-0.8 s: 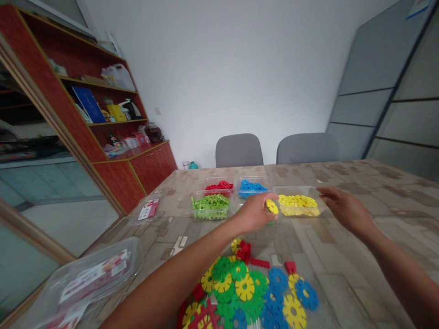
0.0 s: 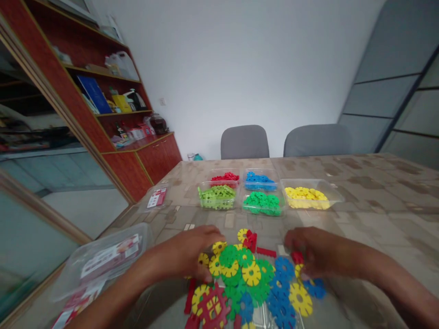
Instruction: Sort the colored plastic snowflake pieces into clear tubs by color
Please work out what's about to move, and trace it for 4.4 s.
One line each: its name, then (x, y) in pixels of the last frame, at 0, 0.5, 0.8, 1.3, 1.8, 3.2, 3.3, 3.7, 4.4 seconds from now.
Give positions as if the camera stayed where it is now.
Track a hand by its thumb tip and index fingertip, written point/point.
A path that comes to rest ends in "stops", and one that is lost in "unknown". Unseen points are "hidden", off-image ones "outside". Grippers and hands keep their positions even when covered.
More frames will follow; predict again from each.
bunch of green snowflake pieces: (235, 260) (240, 270) (237, 275) (234, 274) (240, 276) (239, 272) (239, 272) (241, 267) (258, 198)
left hand: (212, 281)/(229, 246) (233, 286)/(241, 250) (230, 255)/(234, 255) (222, 258)/(225, 255) (224, 287)/(242, 261) (227, 290)/(239, 262) (227, 289)/(236, 265) (228, 279)/(226, 267) (244, 198)/(246, 196)
right hand: (306, 271)/(292, 255) (274, 291)/(255, 260) (267, 277)/(255, 265) (261, 281)/(262, 293) (266, 292)/(245, 262) (259, 281)/(247, 258) (258, 281)/(248, 258) (254, 265)/(263, 264) (274, 191)/(281, 199)

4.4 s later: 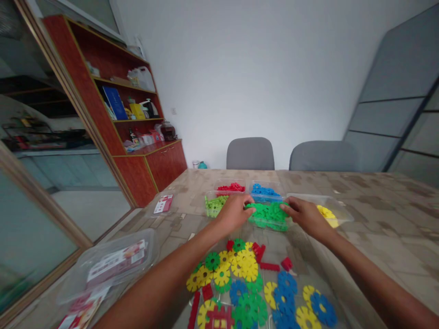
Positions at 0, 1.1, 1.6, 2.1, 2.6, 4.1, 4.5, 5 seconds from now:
blue snowflake piece: (238, 292) (238, 292) (238, 292) (238, 292) (246, 310) (239, 300) (240, 301) (241, 291)
bunch of blue snowflake pieces: (286, 288) hidden (281, 299) (285, 302) (285, 293) (293, 293) (325, 301) (308, 278)
left hand: (252, 211)/(254, 209) (220, 287)/(222, 272) (219, 285)/(226, 267) (227, 291)/(237, 287) outside/(248, 306) (234, 304)/(240, 289) (235, 302)/(241, 292) (239, 295)/(250, 293)
right hand: (282, 206)/(289, 214) (264, 296)/(256, 296) outside/(274, 293) (301, 317)/(278, 295) outside (308, 304)/(290, 286) (344, 312)/(314, 292) (324, 297)/(305, 287)

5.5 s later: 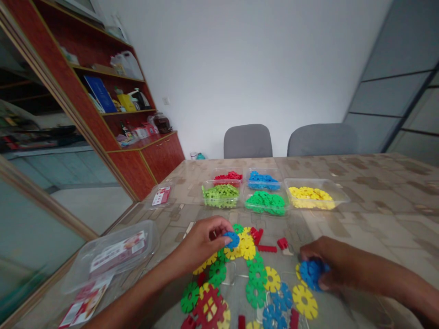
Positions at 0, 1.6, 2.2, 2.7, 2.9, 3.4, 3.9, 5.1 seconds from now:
bunch of yellow snowflake pieces: hidden (231, 246) (231, 246) (234, 249) (238, 254) (222, 245) (223, 245) (234, 242)
bunch of yellow snowflake pieces: (247, 247) (247, 247) (242, 245) (264, 257) (266, 267) (268, 264) (271, 265) (248, 231)
left hand: (232, 240)/(232, 239) (253, 167)/(250, 163) (202, 275)/(212, 249) (233, 263)/(240, 249) (236, 269)/(244, 251) (217, 253)/(223, 246) (220, 254)/(219, 240) (232, 254)/(238, 239)
right hand: (333, 287)/(309, 272) (276, 178)/(277, 179) (247, 254)/(237, 245) (261, 262)/(258, 266) (269, 273)/(263, 270) (271, 263)/(265, 267) (276, 271)/(264, 261) (252, 238)/(244, 229)

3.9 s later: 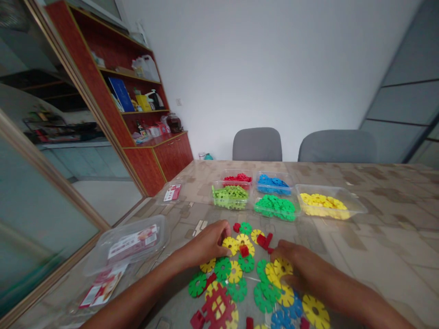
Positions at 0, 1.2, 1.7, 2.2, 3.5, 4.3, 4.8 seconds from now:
bunch of yellow snowflake pieces: (232, 246) (243, 244) (241, 243) (278, 207) hidden hidden hidden
bunch of yellow snowflake pieces: (280, 271) (257, 234) (263, 231) hidden hidden hidden hidden
red window-shaped piece: (218, 307) (218, 307) (218, 307) (218, 307) (218, 307) (231, 305) (234, 301)
small red connector pieces: hidden hidden hidden hidden hidden (264, 288) (266, 247)
left hand: (228, 254)/(227, 240) (240, 256)/(246, 241) (240, 247)/(237, 237) (281, 209)/(276, 202) outside/(221, 280) (218, 324)/(237, 308) (229, 302)/(243, 307)
right hand: (285, 277)/(273, 266) (261, 242)/(252, 232) (261, 234)/(262, 231) unknown

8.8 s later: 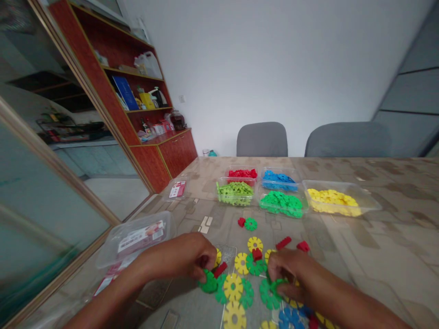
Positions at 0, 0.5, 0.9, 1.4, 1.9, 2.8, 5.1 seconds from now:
bunch of green snowflake pieces: (209, 281) (218, 300) (220, 304) (250, 247) hidden hidden hidden
bunch of green snowflake pieces: (273, 291) (274, 298) (268, 287) (281, 247) hidden hidden hidden
stack of yellow snowflake pieces: hidden hidden hidden hidden (213, 256) (214, 260) (235, 295)
left hand: (202, 287)/(207, 280) (214, 303)/(221, 283) (212, 311)/(220, 288) (242, 254)/(248, 249) (261, 194)/(266, 190) (207, 276)/(218, 259) (230, 303)/(231, 288)
right hand: (288, 296)/(273, 286) (292, 316)/(268, 291) (277, 301)/(261, 287) (277, 257)/(272, 253) (313, 201)/(308, 198) (285, 322)/(274, 309) unknown

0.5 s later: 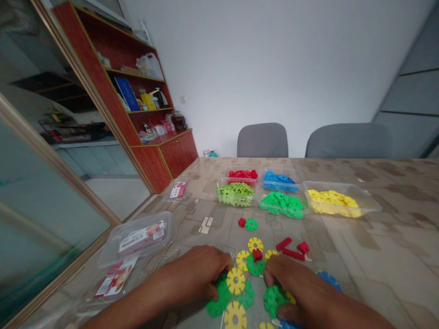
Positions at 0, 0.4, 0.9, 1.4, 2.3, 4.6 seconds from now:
bunch of green snowflake pieces: (218, 300) (221, 303) (251, 248) hidden hidden hidden
bunch of green snowflake pieces: (274, 299) (268, 287) (281, 247) hidden hidden hidden
stack of yellow snowflake pieces: hidden hidden hidden (214, 257) (215, 261) (235, 295)
left hand: (215, 303)/(222, 283) (212, 311)/(220, 287) (242, 254)/(248, 249) (261, 194)/(267, 191) (208, 276)/(218, 260) (230, 303)/(232, 288)
right hand: (292, 317)/(268, 291) (277, 301)/(261, 288) (278, 257)/(272, 253) (314, 202)/(309, 199) (285, 322)/(274, 309) unknown

